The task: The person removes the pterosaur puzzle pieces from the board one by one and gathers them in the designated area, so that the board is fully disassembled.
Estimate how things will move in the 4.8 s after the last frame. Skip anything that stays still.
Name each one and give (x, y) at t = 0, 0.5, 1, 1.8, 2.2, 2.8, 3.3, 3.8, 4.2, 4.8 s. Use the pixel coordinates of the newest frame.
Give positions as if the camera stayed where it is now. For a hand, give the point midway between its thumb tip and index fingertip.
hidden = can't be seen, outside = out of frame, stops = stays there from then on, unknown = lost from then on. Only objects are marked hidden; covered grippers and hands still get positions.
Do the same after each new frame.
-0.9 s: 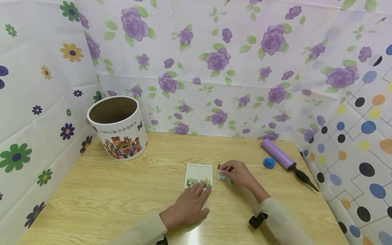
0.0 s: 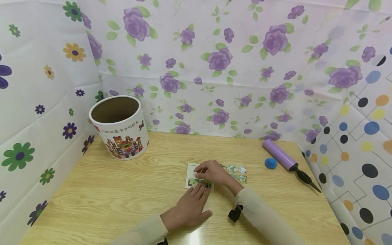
green puzzle piece with dark corner: (192, 182) (191, 182) (192, 183) (196, 178) (206, 176) (219, 182) (223, 186) stops
right hand: (193, 172) (190, 175) (190, 177) (194, 170) (204, 167) (217, 174) (220, 180) (220, 181) (219, 179) (204, 172)

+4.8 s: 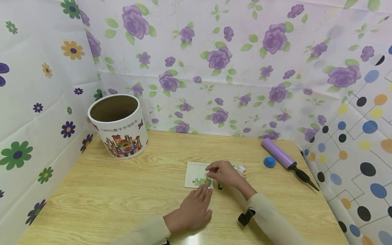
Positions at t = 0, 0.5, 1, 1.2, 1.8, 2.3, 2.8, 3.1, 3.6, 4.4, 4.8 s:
green and teal edge puzzle piece: (199, 182) (199, 182) (199, 182) (199, 182) (199, 180) (208, 178) (227, 179) (232, 183) (233, 186) stops
right hand: (204, 171) (194, 174) (194, 179) (194, 179) (194, 175) (206, 170) (222, 172) (227, 176) (228, 182) (226, 180) (218, 174)

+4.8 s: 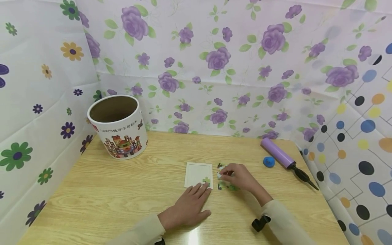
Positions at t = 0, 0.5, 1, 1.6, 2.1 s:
right hand: (217, 174) (205, 174) (204, 177) (211, 168) unknown

